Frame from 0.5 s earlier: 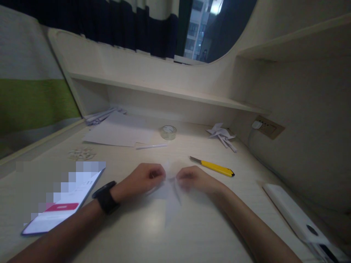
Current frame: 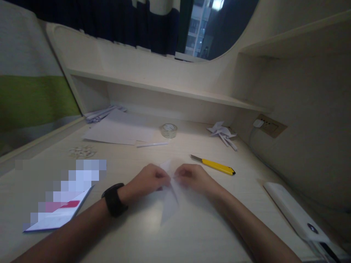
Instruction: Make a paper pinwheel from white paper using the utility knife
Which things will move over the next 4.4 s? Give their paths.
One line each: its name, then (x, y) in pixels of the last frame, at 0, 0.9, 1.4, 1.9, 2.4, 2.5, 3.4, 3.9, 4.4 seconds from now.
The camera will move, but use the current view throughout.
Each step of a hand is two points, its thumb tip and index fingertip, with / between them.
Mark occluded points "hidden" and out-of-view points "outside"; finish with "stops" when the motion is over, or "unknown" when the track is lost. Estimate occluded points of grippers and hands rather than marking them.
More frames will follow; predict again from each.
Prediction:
right hand: (178, 180)/(176, 179) (180, 184)/(174, 184) (181, 182)/(176, 184) (179, 182)/(178, 187) (178, 183)/(178, 187) (177, 184)/(178, 188) (176, 187)/(175, 189) (178, 182)/(178, 186) (180, 182)/(175, 182)

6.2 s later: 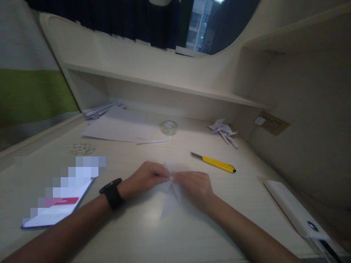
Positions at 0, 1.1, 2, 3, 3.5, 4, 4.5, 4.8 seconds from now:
left hand: (170, 179)/(172, 182) (171, 179)/(173, 178) (169, 182)/(166, 185) (170, 180)/(166, 188) (170, 181)/(164, 191) stops
right hand: (179, 181)/(174, 181) (176, 182)/(174, 175) (179, 178)/(177, 176) (176, 186)/(176, 182) (175, 188)/(176, 185) (175, 190)/(176, 185) stops

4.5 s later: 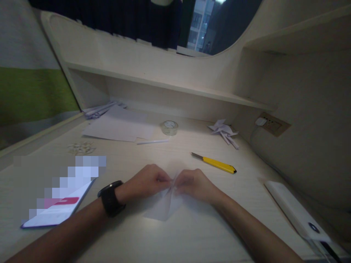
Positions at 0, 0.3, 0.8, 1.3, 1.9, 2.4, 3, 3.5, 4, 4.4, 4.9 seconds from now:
white folded paper pinwheel: (172, 190) (172, 191) (172, 192) (172, 192) (173, 192) (173, 191) (175, 183) (175, 179) stops
left hand: (171, 183)/(166, 192) (172, 183)/(165, 192) (172, 184)/(166, 193) (174, 184)/(166, 193) (174, 183)/(167, 193) (174, 182)/(169, 192) (172, 177)/(172, 185) (172, 174)/(173, 185) (171, 176)/(170, 188) (172, 174)/(175, 185) (171, 176)/(177, 176)
right hand: (174, 194)/(176, 189) (174, 193)/(176, 188) (173, 194)/(174, 190) (174, 194)/(171, 191) (174, 192)/(172, 191) (173, 190)/(172, 191) (178, 180)/(180, 180) (182, 176)/(181, 177) stops

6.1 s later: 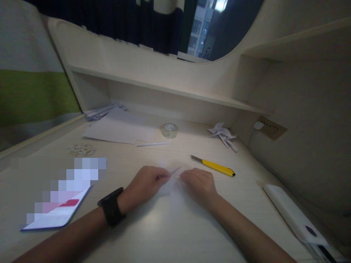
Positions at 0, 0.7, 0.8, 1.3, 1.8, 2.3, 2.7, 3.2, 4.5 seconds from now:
right hand: (184, 180)/(180, 179) (184, 180)/(179, 181) (184, 180)/(180, 181) (185, 180)/(180, 180) (185, 182)/(181, 182) (186, 184)/(180, 184) (185, 184)/(180, 183) (183, 183)/(180, 184) (179, 186)/(178, 186)

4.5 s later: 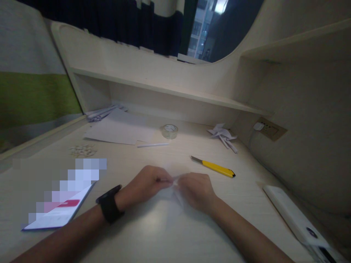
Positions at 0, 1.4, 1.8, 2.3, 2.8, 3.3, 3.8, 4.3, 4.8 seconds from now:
white folded paper pinwheel: (175, 186) (173, 197) (175, 177) (169, 181) (166, 182) stops
left hand: (171, 183)/(173, 187) (167, 186)/(172, 185) (169, 171)/(164, 174) (168, 182)/(161, 191) (165, 181)/(159, 190) (166, 181)/(157, 192) (165, 183)/(157, 193) (165, 179)/(153, 192) (165, 179)/(153, 192)
right hand: (179, 187)/(178, 187) (180, 201)/(178, 192) (185, 173)/(184, 170) (173, 179)/(164, 171) (174, 178)/(168, 174) (171, 180)/(167, 176) (171, 177)/(169, 179) (174, 173)/(173, 177) (175, 176)/(171, 178)

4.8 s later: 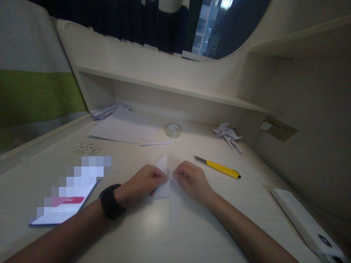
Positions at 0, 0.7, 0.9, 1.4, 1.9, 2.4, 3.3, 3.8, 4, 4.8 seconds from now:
left hand: (168, 178)/(156, 191) (165, 180)/(156, 191) (165, 180)/(156, 192) (165, 180)/(156, 193) (166, 180)/(158, 191) (167, 176)/(159, 190) (164, 177)/(164, 185) (166, 178)/(166, 186) (166, 179)/(164, 187) (167, 177)/(168, 185)
right hand: (178, 175)/(175, 178) (178, 180)/(173, 181) (178, 179)/(173, 181) (177, 181)/(173, 181) (176, 182)/(172, 181) (177, 180)/(174, 179) (181, 179)/(176, 177) stops

